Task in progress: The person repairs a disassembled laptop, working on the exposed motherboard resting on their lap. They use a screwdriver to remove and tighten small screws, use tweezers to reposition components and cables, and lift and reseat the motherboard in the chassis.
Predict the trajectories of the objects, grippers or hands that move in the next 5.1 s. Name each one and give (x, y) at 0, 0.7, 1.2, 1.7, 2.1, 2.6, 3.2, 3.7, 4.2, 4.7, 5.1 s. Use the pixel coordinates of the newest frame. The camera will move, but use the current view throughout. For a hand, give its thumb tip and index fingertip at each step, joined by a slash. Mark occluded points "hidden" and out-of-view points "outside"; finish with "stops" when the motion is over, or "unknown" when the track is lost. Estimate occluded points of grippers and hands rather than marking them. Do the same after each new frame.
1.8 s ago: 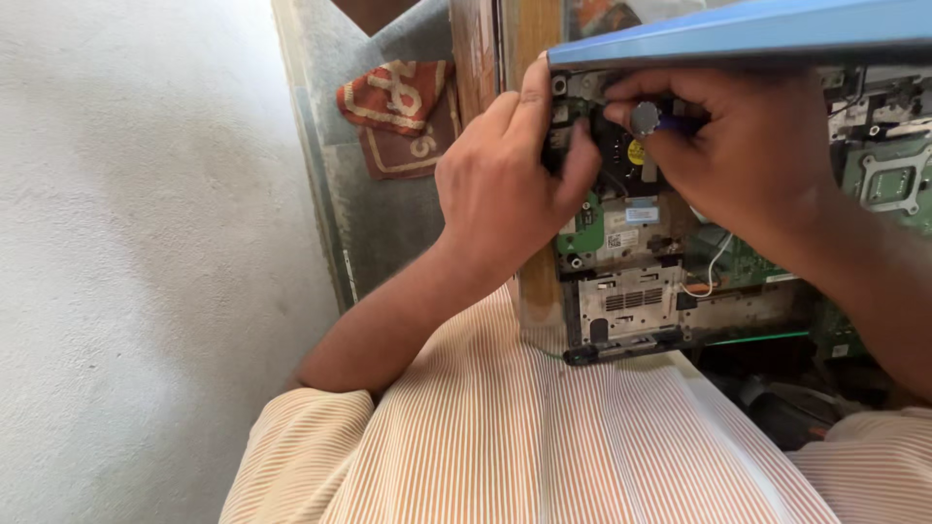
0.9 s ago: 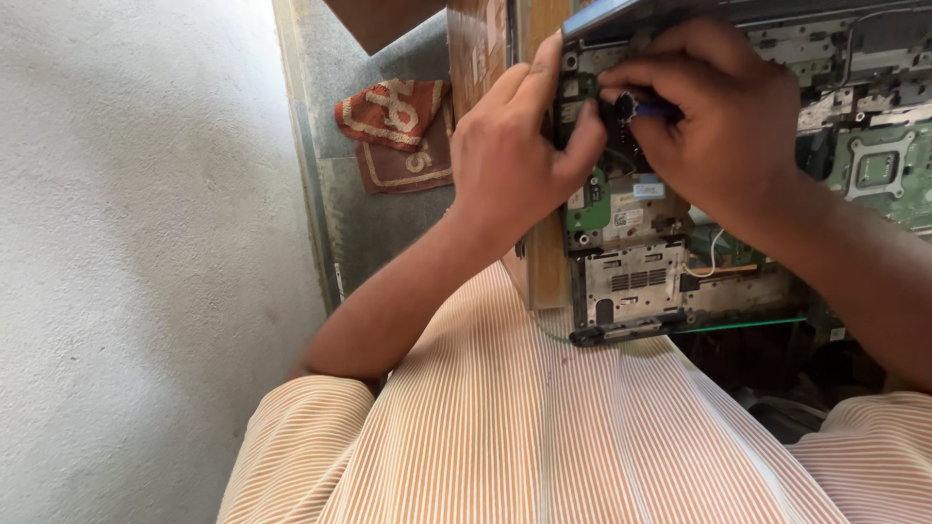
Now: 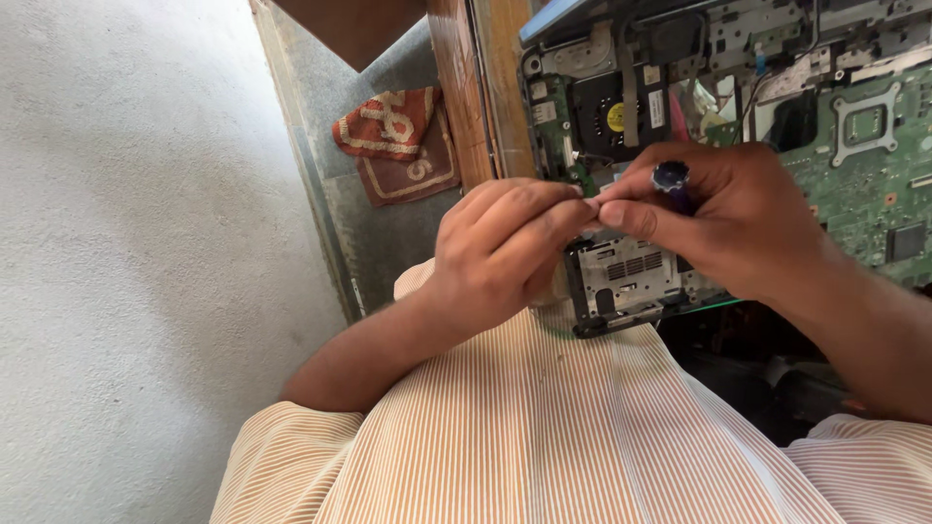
blue precision screwdriver: (677, 189) (686, 326) (668, 326) (814, 237) (826, 210) (758, 209) (815, 222) (695, 249) (693, 269) (683, 280) (679, 287)
tiny screw: (596, 208) (546, 250) (546, 261) (626, 220) (631, 208) (593, 206) (588, 214) (584, 220) (586, 227) hidden hidden
left hand: (580, 227)/(583, 204) (527, 255)/(535, 258) (532, 269)/(537, 266) (619, 229)/(610, 225) (625, 223)/(616, 212) (580, 223)/(570, 207) (488, 181)/(487, 176) (556, 240)/(538, 229) (550, 244)/(535, 238) (558, 250)/(549, 242) (553, 251)/(545, 243)
right hand: (612, 214)/(606, 206) (724, 322)/(744, 278) (666, 290)/(731, 259) (748, 200)/(897, 166) (761, 186)/(903, 137) (722, 187)/(838, 147) (803, 206)/(806, 188) (652, 229)/(718, 234) (650, 245)/(709, 260) (635, 252)/(690, 270) (634, 263)/(688, 283)

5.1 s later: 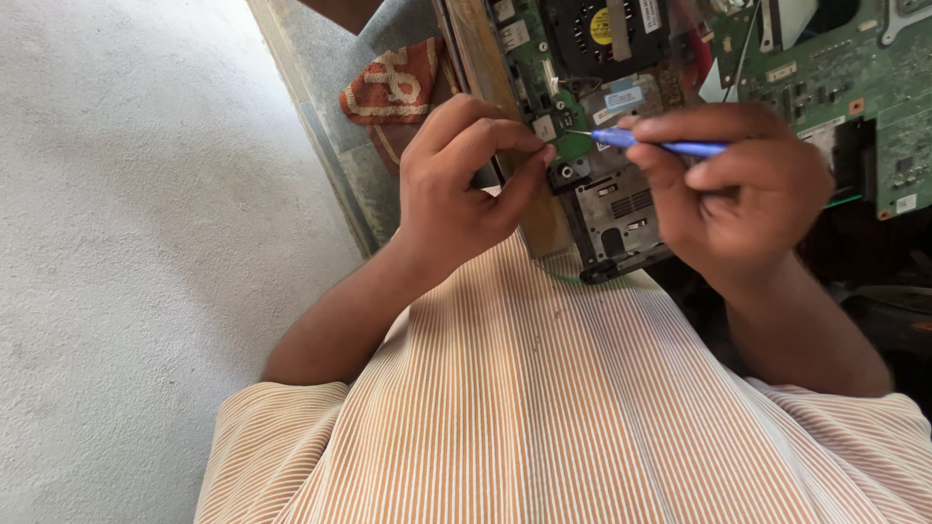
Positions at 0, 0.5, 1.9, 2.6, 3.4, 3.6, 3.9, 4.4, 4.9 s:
blue precision screwdriver: (670, 144) (670, 141) (695, 173) (626, 128) outside outside outside hidden hidden
tiny screw: hidden hidden (596, 179) (556, 165) hidden hidden hidden hidden (566, 140)
left hand: (542, 153)/(528, 142) (544, 149)/(528, 140) (566, 191)/(582, 166) (555, 188)/(538, 150) (587, 194)/(589, 184) (583, 194)/(584, 181) (549, 158)/(543, 139) (548, 138)/(536, 117) (561, 157)/(542, 127)
right hand: (633, 149)/(698, 162) (614, 146)/(674, 163) (615, 186)/(613, 163) (570, 171)/(567, 170) outside unknown

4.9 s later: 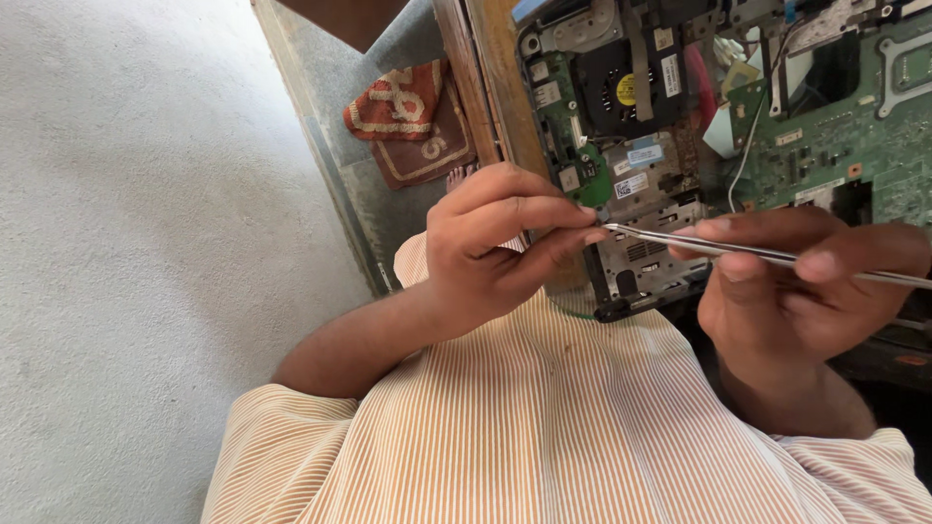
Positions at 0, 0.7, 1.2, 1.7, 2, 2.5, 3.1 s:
metal tweezers: (772, 256) (766, 229) (788, 206) (760, 71) (756, 57) (744, 59) (731, 58)
tiny screw: (601, 223) (605, 216) (590, 143) (576, 70) (567, 58) stops
left hand: (595, 236)/(580, 212) (600, 235)/(587, 207) (568, 200)/(546, 169) (574, 91)/(505, 15) (560, 82)/(506, 11) stops
right hand: (738, 255)/(788, 235) (735, 232)/(796, 217) (761, 199)/(814, 192) (691, 88)/(738, 71) (661, 70)/(711, 50) (648, 70)/(694, 49) (642, 64)/(687, 40)

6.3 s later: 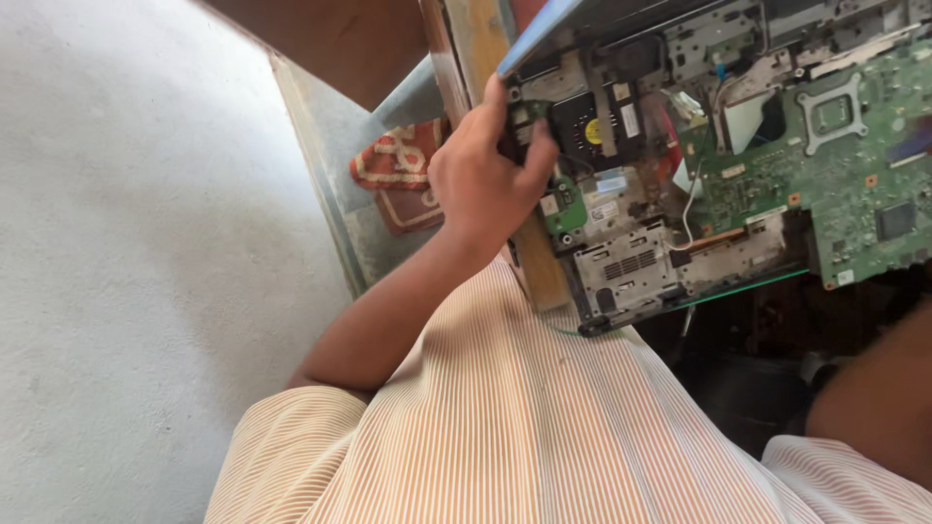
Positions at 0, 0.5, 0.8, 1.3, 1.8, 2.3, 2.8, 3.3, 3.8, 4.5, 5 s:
blue precision screwdriver: (910, 146) (588, 79) (578, 69) (560, 84) (550, 95) (540, 105) (544, 98) (543, 110) (545, 90) (554, 95) (681, 275)
left hand: (540, 126)/(495, 72) (536, 123)/(486, 61) (536, 123)/(486, 59) (531, 129)/(481, 70) (526, 132)/(476, 75) (530, 133)/(478, 75) (532, 134)/(482, 76) (533, 132)/(486, 74) (543, 127)/(495, 62) (541, 136)/(493, 75) (501, 136)/(484, 85)
right hand: (844, 148)/(887, 127) (578, 101)/(639, 59) (569, 93)/(626, 47) (554, 103)/(594, 63) (537, 96)/(531, 78) (536, 112)/(541, 89) (525, 124)/(534, 98) (549, 114)/(539, 93) (544, 102)/(536, 79) (532, 107)/(544, 74) (663, 268)/(648, 254)

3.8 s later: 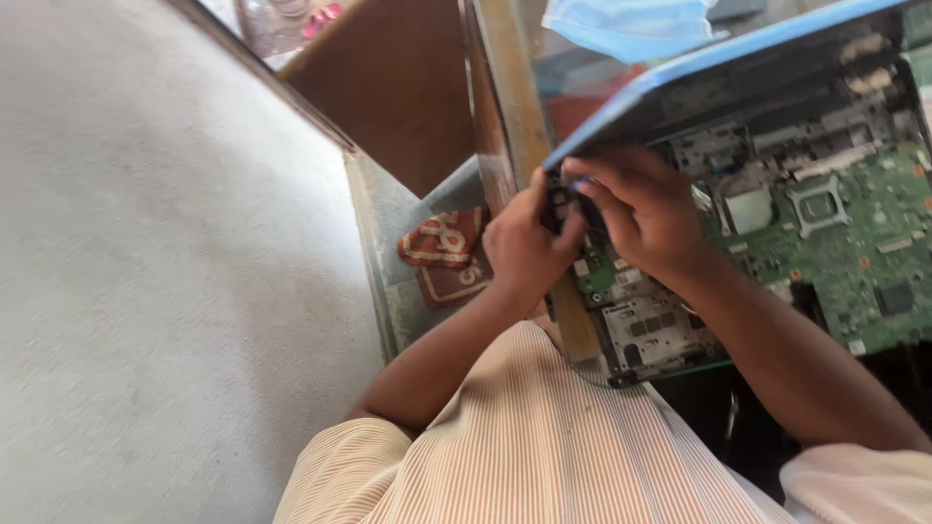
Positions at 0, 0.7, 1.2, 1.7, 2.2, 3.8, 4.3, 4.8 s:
blue precision screwdriver: (581, 180) (588, 184) (699, 330) (593, 307) (736, 353) outside hidden hidden
green laptop motherboard: (845, 255) (845, 255) (845, 255) (845, 255) (845, 255) (845, 255) outside (901, 246)
left hand: (578, 209)/(541, 162) (576, 217)/(539, 170) (543, 215)/(531, 178) (555, 221)/(531, 174) (589, 273)/(582, 236) (683, 207)/(695, 194) (653, 199)/(679, 181) (615, 250)/(627, 235)
right hand: (580, 189)/(574, 172) (571, 193)/(580, 169) (683, 325)/(669, 312) (609, 331)/(593, 325) (715, 347)/(759, 319) outside (868, 342)/outside (865, 348)/outside

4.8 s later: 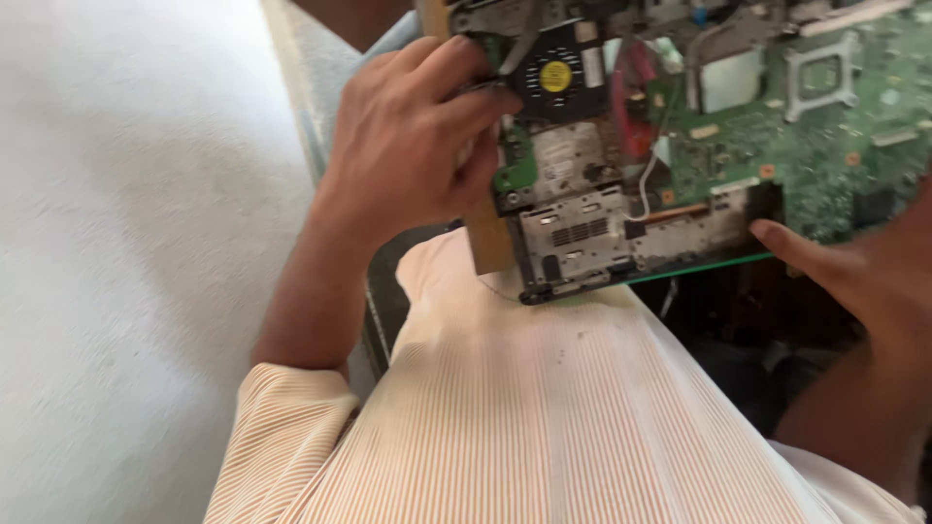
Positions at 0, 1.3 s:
green laptop motherboard: (837, 131) (895, 144)
left hand: (490, 128)/(504, 107) (530, 139)/(532, 127)
right hand: (779, 245)/outside (893, 270)/(894, 278)

